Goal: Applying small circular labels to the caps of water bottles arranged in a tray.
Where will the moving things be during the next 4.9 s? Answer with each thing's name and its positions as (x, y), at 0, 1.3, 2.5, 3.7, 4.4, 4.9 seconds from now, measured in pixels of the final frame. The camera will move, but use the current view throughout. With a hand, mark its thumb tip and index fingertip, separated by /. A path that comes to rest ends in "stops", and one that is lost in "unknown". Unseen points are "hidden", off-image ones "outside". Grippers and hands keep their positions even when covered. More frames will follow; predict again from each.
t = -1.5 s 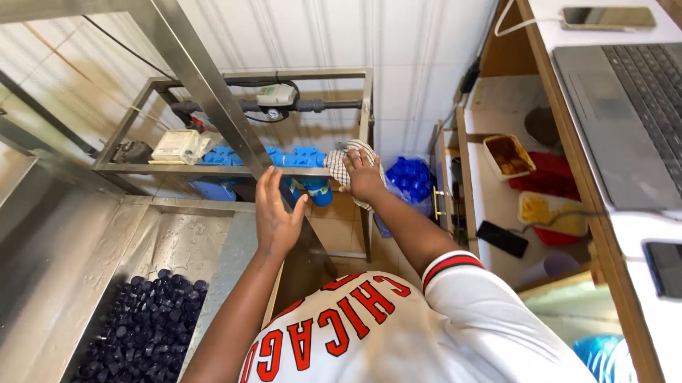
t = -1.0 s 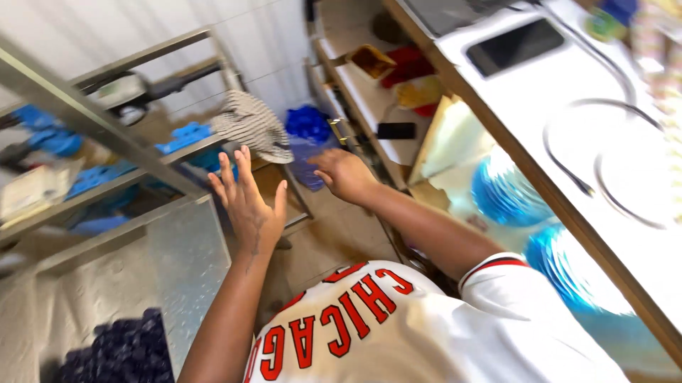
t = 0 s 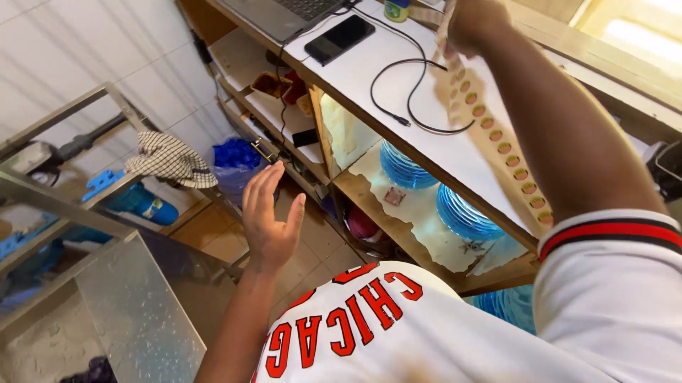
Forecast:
strip of round labels: (474, 106) outside outside outside outside outside
left hand: (299, 195)/(284, 169) outside outside outside outside outside
right hand: (448, 60)/(458, 54) outside outside outside outside outside

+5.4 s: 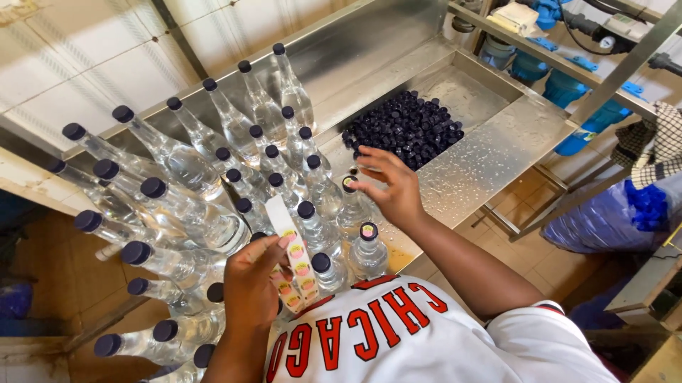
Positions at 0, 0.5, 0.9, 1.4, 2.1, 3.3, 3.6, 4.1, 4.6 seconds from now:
strip of round labels: (293, 261) (310, 268) (290, 250) (259, 256) (276, 242) (278, 258) (256, 263) (263, 261) (276, 240)
round pink and yellow sticker: hidden hidden (328, 152) (310, 163) hidden (310, 157) stops
round pink and yellow sticker: hidden hidden hidden hidden hidden (288, 52) (274, 41) (276, 43) (262, 32)
left hand: (284, 243)/(292, 242) (312, 255)/(317, 246) (300, 254)/(297, 239) (263, 253)/(254, 251) (275, 232)/(275, 234) (282, 262)/(272, 247) (260, 263)/(263, 260) (268, 257)/(268, 255) (280, 227)/(275, 220)
right hand: (352, 185)/(356, 160) (322, 248)/(314, 236) (328, 142)/(323, 146) (315, 172)/(305, 160) (311, 147)/(303, 141) (296, 68)/(287, 61) (289, 58)/(275, 39) (305, 59)/(276, 38) (264, 137)/(275, 141)

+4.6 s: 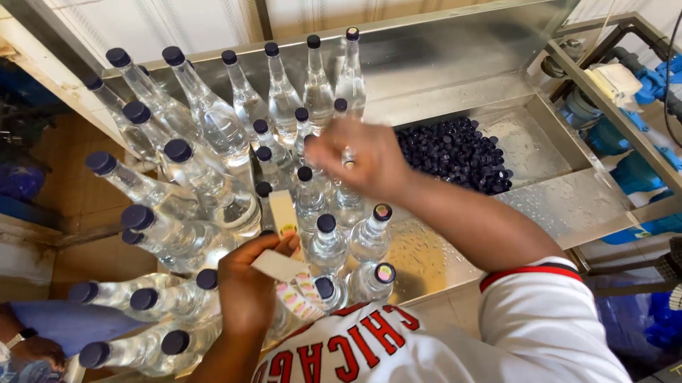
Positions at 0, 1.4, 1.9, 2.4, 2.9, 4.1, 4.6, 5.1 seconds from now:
strip of round labels: (286, 255) (277, 276) (277, 275) (259, 248) (236, 238) (276, 274) (260, 266) (266, 256)
left hand: (294, 244)/(291, 232) (285, 290)/(283, 271) (279, 290)/(279, 271) (253, 251)/(259, 249) (247, 253)/(258, 257) (268, 302)/(280, 269) (271, 275)/(262, 278) (272, 266)/(272, 264)

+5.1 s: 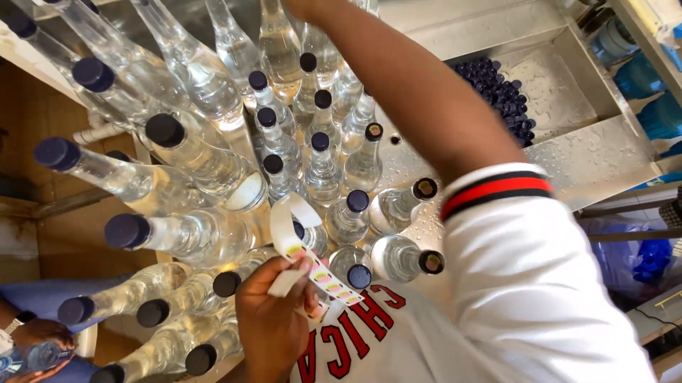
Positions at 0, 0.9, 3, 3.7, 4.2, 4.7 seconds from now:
strip of round labels: (298, 257) (328, 279) (292, 258) (337, 281) (359, 341) (352, 326)
left hand: (308, 269)/(307, 266) (337, 274)/(335, 271) (314, 267)/(317, 274) (330, 280)/(328, 248) (349, 294)/(349, 290) (347, 288)/(346, 283)

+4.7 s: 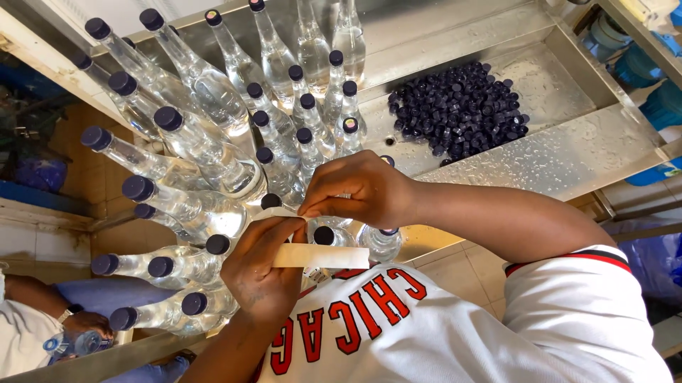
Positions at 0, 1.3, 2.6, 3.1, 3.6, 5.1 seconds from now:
strip of round labels: (304, 251) (240, 209) (328, 233) (294, 247) (213, 215) (235, 197)
left hand: (304, 226)/(300, 219) (240, 204)/(234, 203) (312, 235)/(319, 216) (302, 227)/(297, 211) (219, 206)/(194, 191) (250, 190)/(233, 171)
right hand: (309, 216)/(298, 210) (315, 145)/(298, 135) (327, 183)/(317, 146) (298, 220)/(290, 202) (267, 140)/(265, 139) (237, 179)/(224, 149)

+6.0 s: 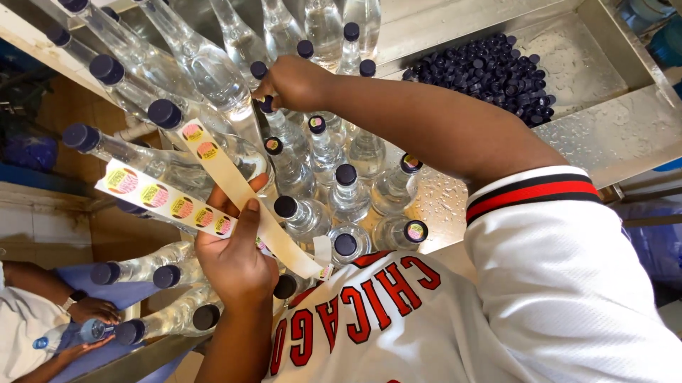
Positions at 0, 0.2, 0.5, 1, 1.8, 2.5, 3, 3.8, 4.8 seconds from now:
strip of round labels: (237, 200) (233, 199) (237, 199) (250, 200) (265, 198) (238, 226) (248, 220) (295, 218) (267, 218)
round pink and yellow sticker: hidden hidden hidden hidden (255, 115) (259, 72) stops
left hand: (251, 203)/(233, 174) (250, 203)/(232, 174) (253, 203)/(230, 174) (265, 198)/(232, 165) (254, 195)/(267, 188) (254, 215)/(263, 200) (260, 208)/(252, 194) (290, 214)/(279, 191) (277, 213)/(262, 194)
right hand: (274, 106)/(257, 94) (286, 108)/(260, 95) (293, 107)/(262, 97) (263, 87)/(250, 64) (257, 108)/(252, 114) (305, 77)/(251, 66) (272, 55)/(261, 49) (294, 178)/(288, 159) (335, 93)/(316, 77)

